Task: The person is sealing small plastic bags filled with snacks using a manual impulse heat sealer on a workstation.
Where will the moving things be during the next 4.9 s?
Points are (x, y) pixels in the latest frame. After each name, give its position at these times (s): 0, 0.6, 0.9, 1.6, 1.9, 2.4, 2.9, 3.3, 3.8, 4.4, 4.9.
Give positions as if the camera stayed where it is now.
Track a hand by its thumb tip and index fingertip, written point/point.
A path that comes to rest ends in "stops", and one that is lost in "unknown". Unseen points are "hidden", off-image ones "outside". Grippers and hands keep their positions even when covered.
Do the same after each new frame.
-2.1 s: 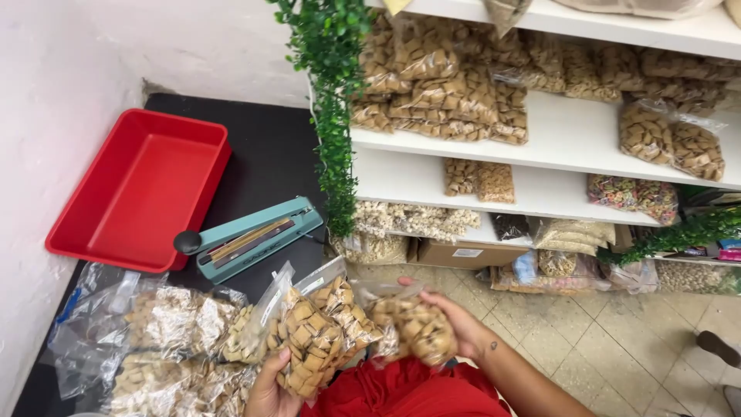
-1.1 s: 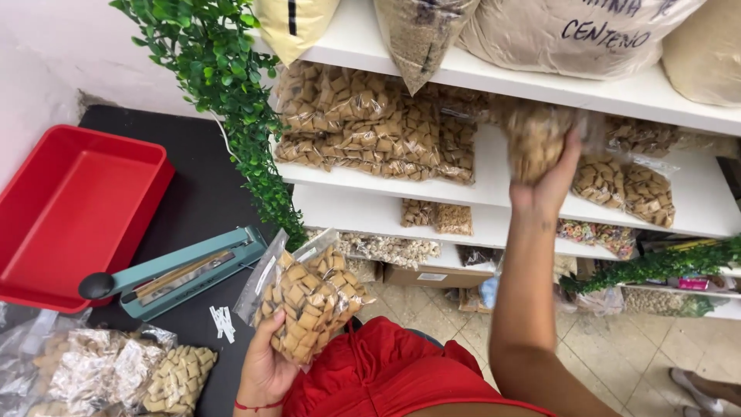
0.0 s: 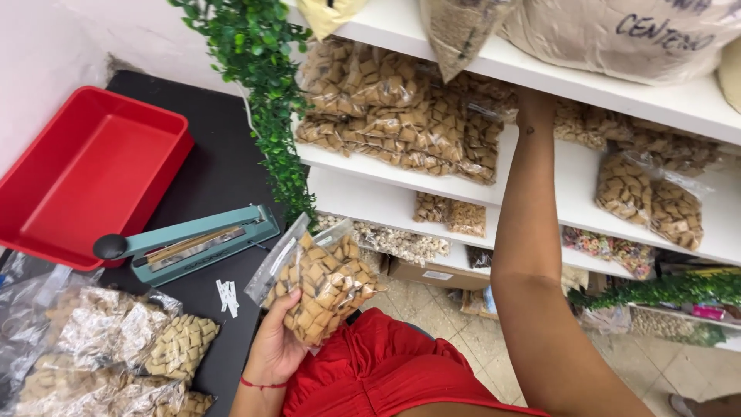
bunch of brown snack bags: (317, 284) (405, 268) (485, 213) (510, 143) (504, 136) (502, 127) hidden hidden hidden hidden hidden
bag of pale snacks: (181, 345) (181, 345) (181, 345) (181, 345) (181, 345) (181, 345) (181, 345) (181, 345) (181, 345) (124, 354) (43, 130)
left hand: (298, 290)/(309, 275) (381, 263)/(393, 248) (505, 161)/(495, 174) (508, 160)/(533, 127) (501, 168)/(534, 140) (490, 173)/(507, 150) (218, 391)/(217, 376) (132, 389)/(113, 381) (141, 359)/(137, 360) (64, 373)/(63, 368) (93, 346)/(63, 344)
right hand: (562, 95)/(547, 109) (566, 129)/(568, 123) (551, 208)/(508, 194) (506, 149)/(542, 120) (502, 157)/(540, 132) (530, 156)/(548, 140) (476, 198)/(484, 199) (212, 304)/(213, 298) (215, 320)/(211, 303) (103, 346)/(112, 342) (34, 118)/(41, 119)

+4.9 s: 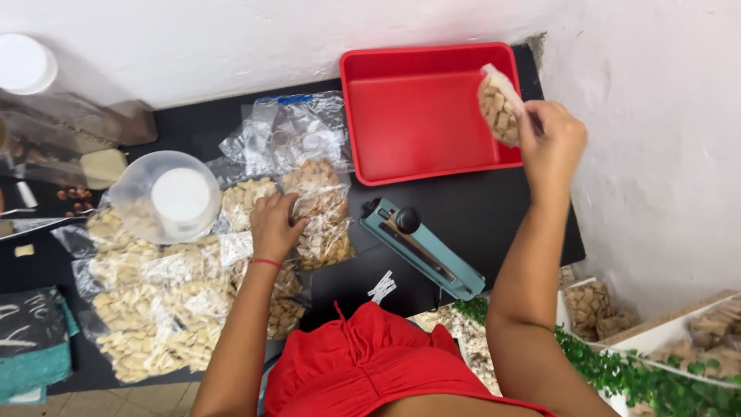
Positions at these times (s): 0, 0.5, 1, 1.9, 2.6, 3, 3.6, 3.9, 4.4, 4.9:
bag of pale snacks: (501, 108) (499, 128) (490, 153) stops
bag of brown snacks: (323, 234) (328, 240) (337, 252) (337, 288) (330, 301) (328, 302) (334, 300) (329, 306) (329, 299) (328, 300)
white paper label strip: hidden hidden hidden (384, 285) (379, 290) (349, 319) (372, 321) (353, 324) (339, 309) (326, 297)
left hand: (307, 222)/(297, 198) (322, 224)/(318, 223) (329, 254)/(328, 254) (329, 303)/(326, 302) (314, 309)/(314, 307) (313, 310)/(313, 307) (320, 301)/(314, 302) (321, 297)/(316, 299) (319, 302)/(317, 299) (318, 305)/(316, 303)
right hand: (520, 107)/(522, 115) (534, 127)/(538, 126) (378, 273)/(382, 248) (376, 292)/(391, 280) (373, 307)/(377, 306) (351, 319)/(353, 317) (368, 323)/(372, 319) (345, 322)/(347, 319) (327, 290)/(330, 293) (343, 313)/(332, 301)

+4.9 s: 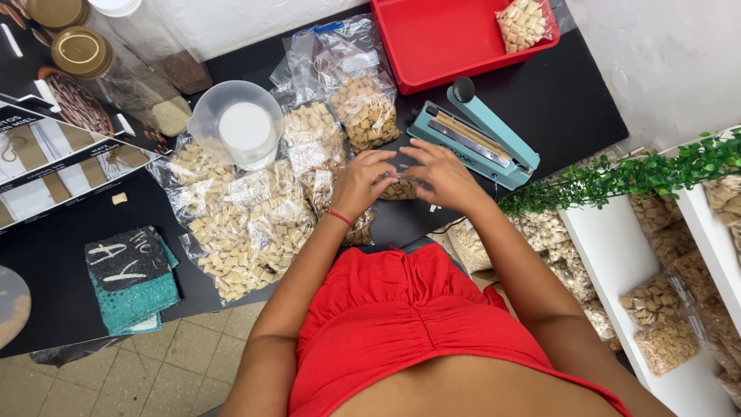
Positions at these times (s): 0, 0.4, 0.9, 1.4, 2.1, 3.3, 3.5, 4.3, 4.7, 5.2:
bag of brown snacks: (398, 188) (399, 190) (401, 191) (395, 190) (400, 185) (403, 182) (403, 181) (406, 181) (414, 167) (444, 182)
white paper label strip: (399, 175) (405, 180) hidden hidden hidden (404, 173) (405, 171) hidden hidden (450, 164)
left hand: (394, 181)/(393, 178) (394, 184)/(393, 182) (393, 187)/(393, 180) (387, 182)/(386, 178) (394, 176)/(382, 157) (383, 160)/(372, 153) (379, 156)/(369, 162) (382, 165)/(385, 162) (374, 172)/(374, 163) (443, 166)/(441, 165)
right hand: (417, 188)/(406, 178) (412, 189)/(408, 176) (412, 186)/(410, 185) (414, 181)/(409, 184) (418, 177)/(421, 167) (429, 163)/(442, 161) (436, 163)/(447, 170) (439, 170)/(438, 163) (442, 175)/(445, 174) (488, 160)/(490, 166)

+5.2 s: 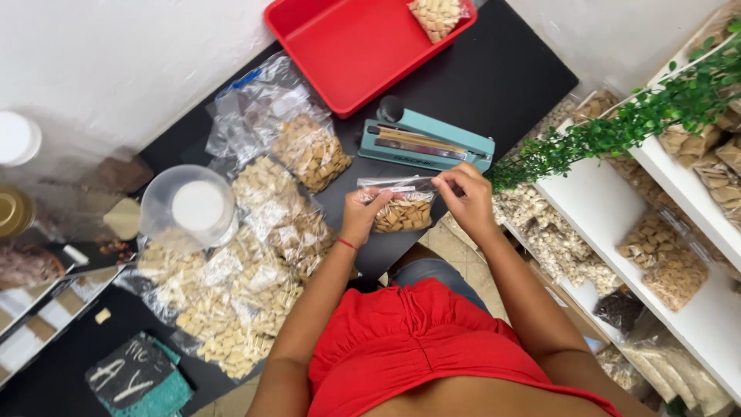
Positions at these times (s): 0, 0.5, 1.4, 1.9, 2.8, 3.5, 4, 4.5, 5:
bag of brown snacks: (401, 208) (404, 175) (415, 177) (416, 177) (416, 177) (409, 174) stops
teal impulse heat sealer: (426, 140) (426, 140) (426, 140) (418, 139) (417, 146) (409, 140) (406, 135) (405, 133) (412, 137)
left hand: (396, 191)/(395, 189) (403, 153)/(398, 156) (415, 146)/(406, 151) (415, 147)/(409, 150) (421, 149)/(412, 153) (413, 160)/(413, 160) stops
right hand: (434, 177)/(438, 182) (444, 151)/(444, 156) (475, 158)/(476, 160) (375, 104)/(369, 106) (351, 113)/(361, 124) (346, 111)/(361, 121) (348, 108)/(361, 120) (350, 108)/(360, 120) (354, 105)/(372, 116)

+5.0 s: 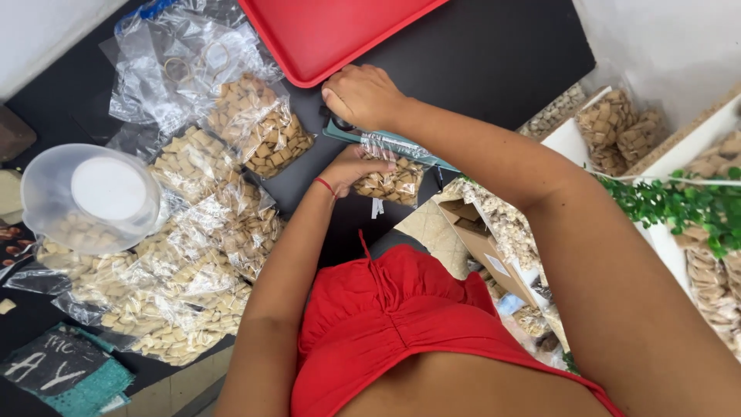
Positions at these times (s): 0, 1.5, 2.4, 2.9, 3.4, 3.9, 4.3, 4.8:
bag of brown snacks: (390, 178) (395, 172) (395, 172) (399, 175) (352, 199) (362, 241) (384, 196) outside
white paper label strip: hidden hidden hidden hidden (354, 187) (355, 236) hidden hidden
left hand: (395, 167)/(396, 159) (399, 167)/(396, 159) (399, 164)/(397, 153) (401, 165)/(399, 156) (345, 206)/(343, 191) (355, 254)/(356, 226) (360, 239)/(361, 199) (296, 189)/(299, 170)
right hand: (324, 92)/(347, 105) (401, 125)/(399, 117) (376, 122)/(374, 116) (400, 129)/(400, 125) (431, 102)/(427, 83) (351, 225)/(353, 218) (393, 186)/(394, 188) outside

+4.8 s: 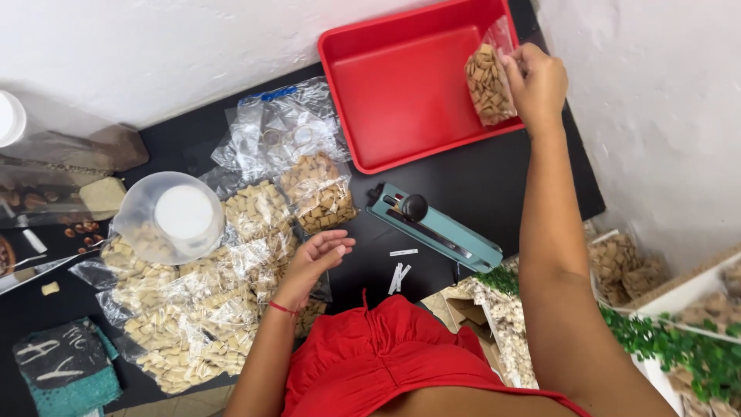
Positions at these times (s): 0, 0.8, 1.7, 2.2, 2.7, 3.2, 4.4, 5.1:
bag of brown snacks: (491, 81) (475, 118) stops
bag of brown snacks: (322, 199) (322, 199) (346, 230) (368, 289) (367, 299) (364, 311) (363, 322) (364, 319)
white paper label strip: (403, 253) (403, 253) (403, 251) (427, 282) (384, 320) (378, 322) (375, 332) (378, 324)
left hand: (343, 248)/(348, 234) (299, 207)/(283, 192) (344, 232)/(335, 231) (362, 282)/(359, 276) (358, 295)/(363, 289) (353, 302)/(349, 302) (353, 306)/(352, 308) (355, 309)/(353, 303)
right hand: (504, 56)/(516, 69) (467, 176)/(471, 163) (411, 255)/(420, 260) (432, 289)/(435, 292) (394, 322)/(394, 316) (388, 329)/(388, 324) (384, 340)/(384, 336) (387, 333)/(389, 329)

